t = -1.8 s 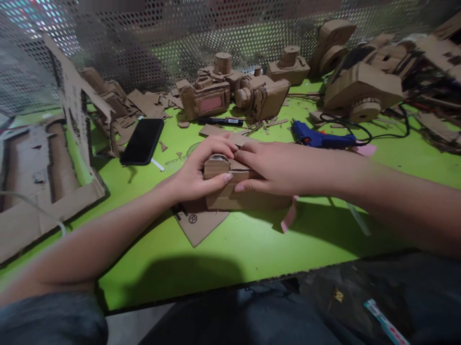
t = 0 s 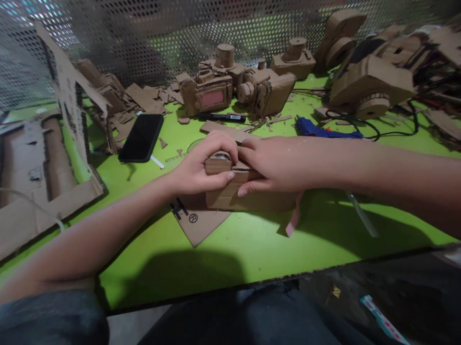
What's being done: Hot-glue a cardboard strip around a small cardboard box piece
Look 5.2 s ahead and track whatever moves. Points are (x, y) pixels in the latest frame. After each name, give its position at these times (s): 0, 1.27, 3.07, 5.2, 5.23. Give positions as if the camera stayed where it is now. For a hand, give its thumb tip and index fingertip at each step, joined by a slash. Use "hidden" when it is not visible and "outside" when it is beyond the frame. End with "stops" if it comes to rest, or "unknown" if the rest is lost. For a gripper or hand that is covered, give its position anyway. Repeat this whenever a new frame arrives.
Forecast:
cardboard box with long strip attached: (245, 193) (245, 192) (248, 182) stops
left hand: (238, 179)/(233, 165) (234, 181)/(241, 163) (197, 108)/(194, 125) (224, 145)/(218, 133) (226, 155)/(223, 132)
right hand: (229, 189)/(236, 164) (229, 188)/(236, 165) (233, 178)/(235, 157) unknown

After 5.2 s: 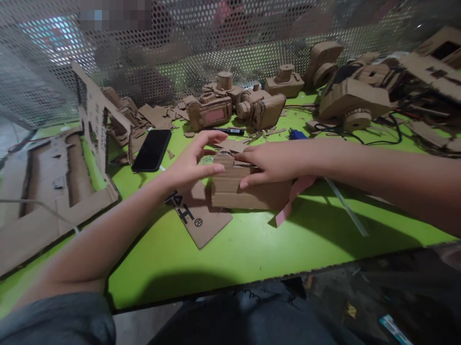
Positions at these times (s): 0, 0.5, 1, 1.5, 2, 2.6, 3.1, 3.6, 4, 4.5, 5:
blue hot glue gun: (298, 135) (298, 135) (298, 135) (298, 135) (298, 135) (298, 135) (298, 135) (321, 130) (389, 63) (373, 78) (335, 116)
left hand: (227, 163)/(225, 144) (233, 192)/(231, 168) (233, 183)/(227, 169) (230, 184)/(226, 172) stops
right hand: (245, 201)/(230, 167) (235, 189)/(234, 168) (234, 191)/(231, 167) (233, 192)/(229, 169) (234, 197)/(229, 170) (344, 191)/(320, 196) (359, 149)/(342, 146) (332, 131)/(320, 127) (365, 90)/(372, 75) unknown

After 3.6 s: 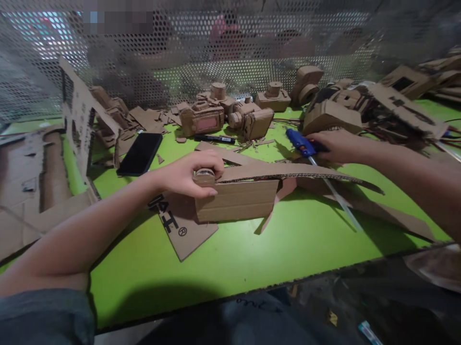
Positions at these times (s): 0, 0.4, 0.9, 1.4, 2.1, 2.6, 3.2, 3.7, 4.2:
blue hot glue gun: (303, 145) (357, 92) (342, 106) (307, 139) (277, 169) (269, 174) (261, 178) (271, 178) (256, 182)
right hand: (314, 145)/(304, 141) (341, 112)/(346, 99) unknown

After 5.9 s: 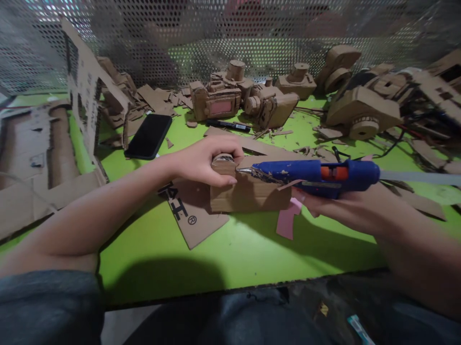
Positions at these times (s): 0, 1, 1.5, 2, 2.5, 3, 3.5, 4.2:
blue hot glue gun: (321, 175) (285, 114) (271, 88) (265, 96) (261, 100) (271, 90) (268, 86) hidden

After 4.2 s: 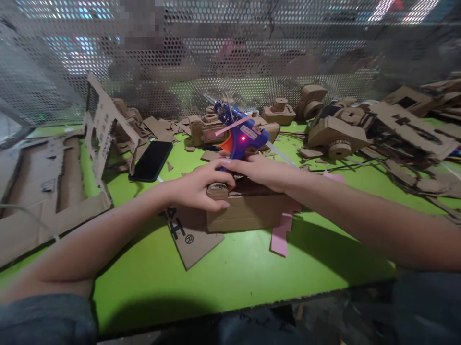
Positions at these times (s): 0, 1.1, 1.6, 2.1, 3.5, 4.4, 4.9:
left hand: (226, 206)/(225, 194) (232, 202)/(224, 196) (230, 204)/(223, 198) (232, 210)/(226, 204) (232, 206)/(224, 199) stops

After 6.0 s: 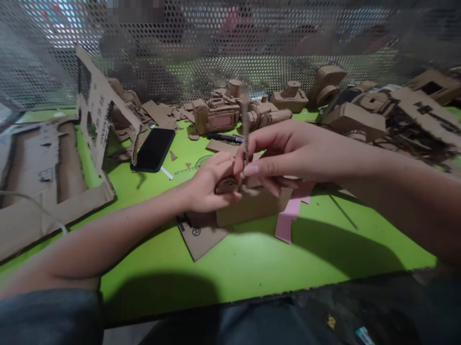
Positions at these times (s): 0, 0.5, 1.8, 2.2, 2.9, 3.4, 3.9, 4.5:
cardboard box with long strip attached: (252, 202) (252, 203) (255, 192) (255, 194) (254, 202) stops
thin cardboard sliver: (246, 134) (262, 162) hidden hidden hidden hidden hidden hidden
small cardboard scrap: hidden hidden (270, 142) (249, 144) (234, 163) (237, 166) (240, 170) (236, 167)
left hand: (243, 197)/(240, 183) (240, 194)/(237, 180) (239, 194)/(234, 187) (242, 193)/(234, 186) (241, 196)/(231, 186) (243, 195)/(233, 188) stops
right hand: (235, 170)/(234, 172) (241, 177)/(240, 177) (273, 144)/(276, 145) (252, 149)/(250, 151) (237, 162)/(238, 167) (238, 163)/(241, 167) (237, 160)/(240, 167) (240, 167)/(250, 175)

